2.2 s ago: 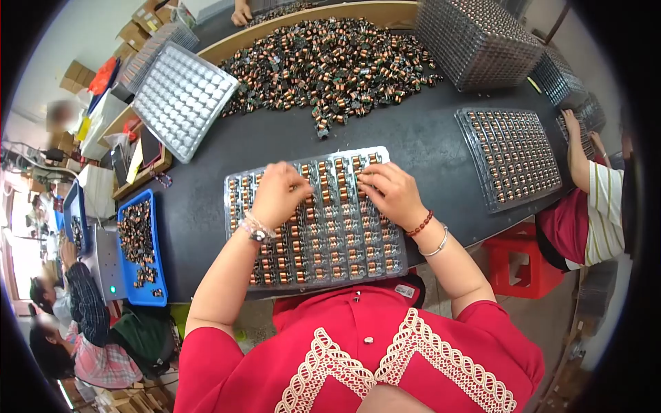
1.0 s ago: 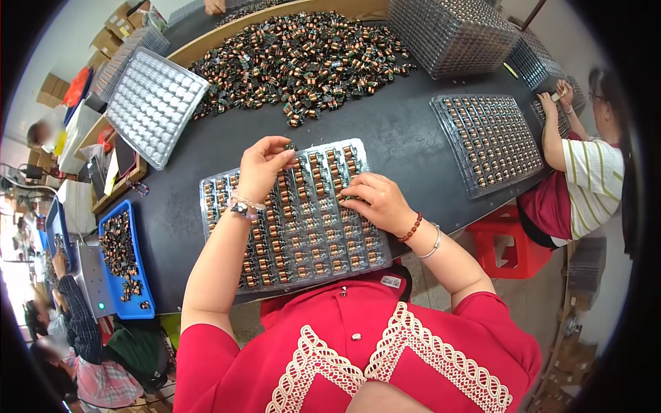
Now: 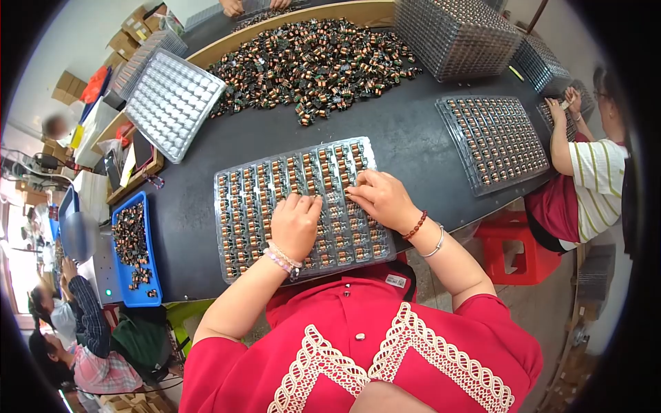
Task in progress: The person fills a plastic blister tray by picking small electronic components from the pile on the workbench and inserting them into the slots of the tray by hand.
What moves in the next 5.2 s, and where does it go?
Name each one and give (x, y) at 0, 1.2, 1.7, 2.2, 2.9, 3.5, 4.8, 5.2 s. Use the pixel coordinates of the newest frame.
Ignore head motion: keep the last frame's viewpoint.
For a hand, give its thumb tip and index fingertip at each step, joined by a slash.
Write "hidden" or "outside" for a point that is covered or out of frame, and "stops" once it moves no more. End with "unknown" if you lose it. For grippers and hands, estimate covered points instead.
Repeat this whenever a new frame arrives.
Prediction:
small copper coil component: hidden (308, 121) (309, 175) (322, 173) hidden hidden hidden hidden
small copper coil component: hidden hidden (341, 167) (341, 167) (370, 201) stops
small copper coil component: hidden hidden hidden hidden (313, 126) (321, 129) (308, 143) (293, 148)
left hand: (313, 207)/(320, 200) (304, 128)/(306, 121) (313, 179)/(311, 171) (330, 191)/(325, 190) (310, 128)/(307, 120) (323, 133)/(317, 124) (303, 141)/(305, 134) (288, 145)/(289, 139)
right hand: (353, 198)/(353, 191) (337, 148)/(337, 139) (346, 178)/(345, 174) (347, 177)/(345, 174) (377, 205)/(373, 198) (373, 205)/(372, 195) (371, 199)/(370, 194) (382, 122)/(401, 94)

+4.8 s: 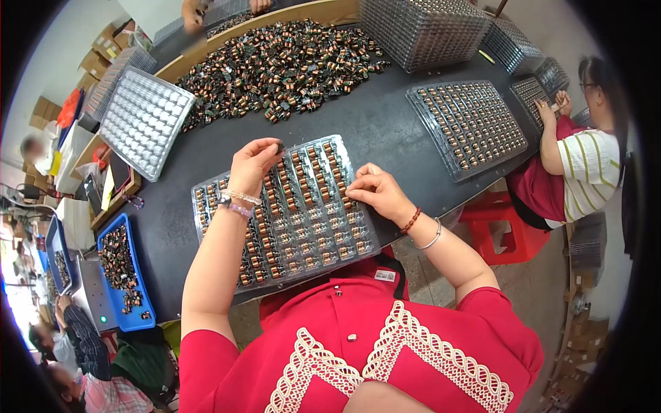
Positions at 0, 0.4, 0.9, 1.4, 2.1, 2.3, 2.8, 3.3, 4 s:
small copper coil component: (280, 148) (266, 155) (266, 159) (271, 162) (278, 221) (281, 226) hidden hidden hidden
handful of copper coil components: hidden hidden (338, 87) (317, 109) (302, 177) (311, 177) (311, 173) (313, 168) (331, 183)
left hand: (275, 146)/(276, 139) (260, 152)/(261, 146) (261, 157)/(266, 155) (266, 164)/(267, 158) (275, 226)/(272, 215) (280, 229)/(279, 222) (290, 186)/(287, 168) (301, 185)/(304, 169) (277, 200)/(274, 189)
right hand: (349, 197)/(348, 192) (353, 119)/(370, 89) (332, 93)/(338, 70) (312, 112)/(313, 103) (298, 183)/(293, 170) (303, 185)/(305, 171) (306, 176)/(308, 163) (317, 171)/(311, 157) (337, 193)/(329, 172)

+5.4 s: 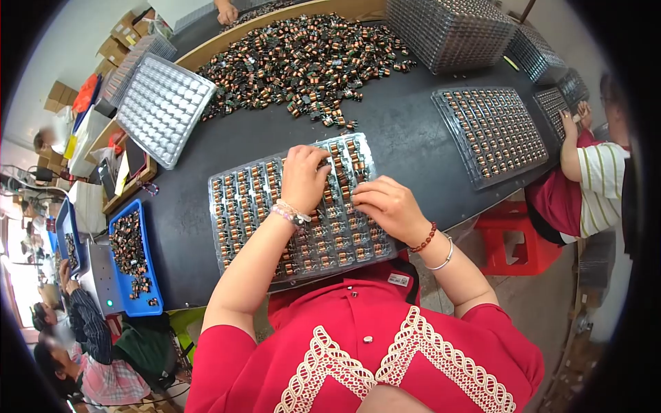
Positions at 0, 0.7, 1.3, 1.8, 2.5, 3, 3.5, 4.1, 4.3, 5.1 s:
left hand: (327, 165)/(327, 154) (313, 187)/(314, 185) (330, 211)/(326, 205) (344, 183)/(341, 165) (295, 223)/(292, 217) (299, 236)/(295, 228) (301, 240)/(297, 230) (296, 223)/(293, 212) (293, 140)/(287, 123) (295, 115)/(291, 115)
right hand: (361, 206)/(359, 200) (359, 213)/(357, 208) (367, 179)/(356, 168) (365, 189)/(361, 179) (366, 199)/(358, 182) (359, 195)/(361, 186) (368, 203)/(361, 194) (371, 137)/(372, 125) (373, 144)/(375, 127) (372, 141)/(373, 131)

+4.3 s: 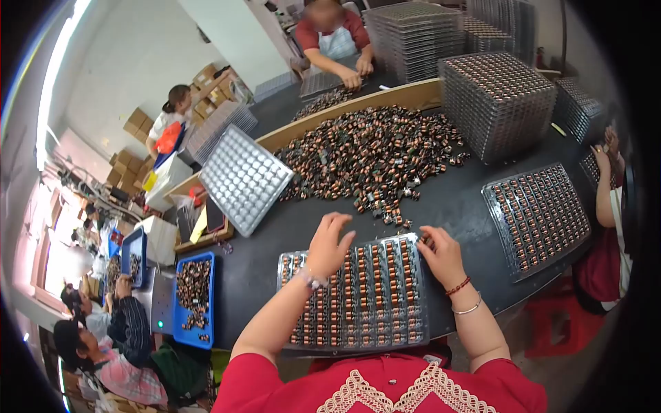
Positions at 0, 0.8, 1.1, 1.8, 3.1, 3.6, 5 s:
small copper coil component: hidden (361, 213) (356, 236) (336, 267) (357, 260) (361, 273) hidden
left hand: (354, 239)/(350, 222) (359, 211)/(356, 210) (353, 239)/(351, 235) (334, 270)/(333, 266) (358, 266)/(358, 251) (364, 280)/(362, 266) (361, 253)/(359, 241)
right hand: (421, 244)/(424, 229) (420, 243)/(421, 234) (410, 255)/(412, 248) (409, 280)/(405, 273) (415, 313)/(412, 303) (414, 315)/(413, 304) (404, 288)/(400, 277)

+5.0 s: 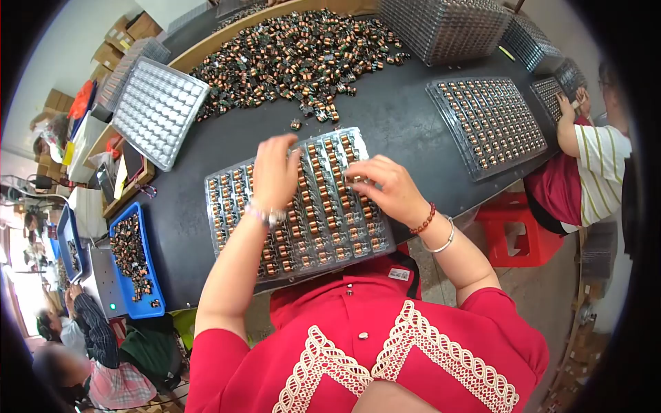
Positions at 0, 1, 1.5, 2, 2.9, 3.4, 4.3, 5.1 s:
small copper coil component: (296, 125) (349, 204) (337, 196) (325, 189) (297, 183) (292, 183) (275, 181) (301, 248)
small copper coil component: hidden hidden hidden hidden hidden hidden (321, 112) (323, 185)
left hand: (297, 154)/(293, 140) (346, 208)/(347, 197) (360, 212)/(363, 198) (318, 190)/(321, 178) (283, 180)/(291, 169) (284, 190)/(286, 173) (276, 192)/(271, 178) (296, 247)/(294, 243)
right hand: (357, 186)/(350, 173) (367, 171)/(357, 167) (365, 182)/(361, 176) (365, 180)/(362, 171) (357, 222)/(351, 211) (358, 225)/(358, 220) (325, 118)/(321, 108) (333, 188)/(321, 177)

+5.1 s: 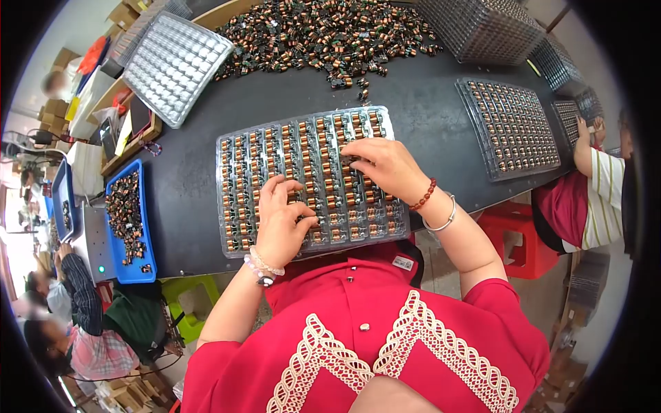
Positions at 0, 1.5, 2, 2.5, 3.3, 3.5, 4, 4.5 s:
small copper coil component: (348, 159) (372, 179) hidden hidden hidden hidden hidden hidden
handful of copper coil components: hidden hidden (345, 77) (356, 78) (359, 138) (351, 136) (365, 135) (365, 135)
left hand: (310, 221)/(308, 216) (332, 222)/(332, 215) (347, 97)/(341, 69) (351, 91)/(354, 70) (355, 150)/(360, 126) (345, 156)/(345, 127) (345, 166)/(342, 153) (338, 188)/(344, 173)
right hand: (357, 164)/(347, 150) (374, 185)/(373, 172) (385, 159)/(383, 150) (387, 155)/(386, 145) (391, 159)/(388, 149) (385, 172)/(381, 163) (382, 179)/(380, 160) (377, 182)/(376, 168)

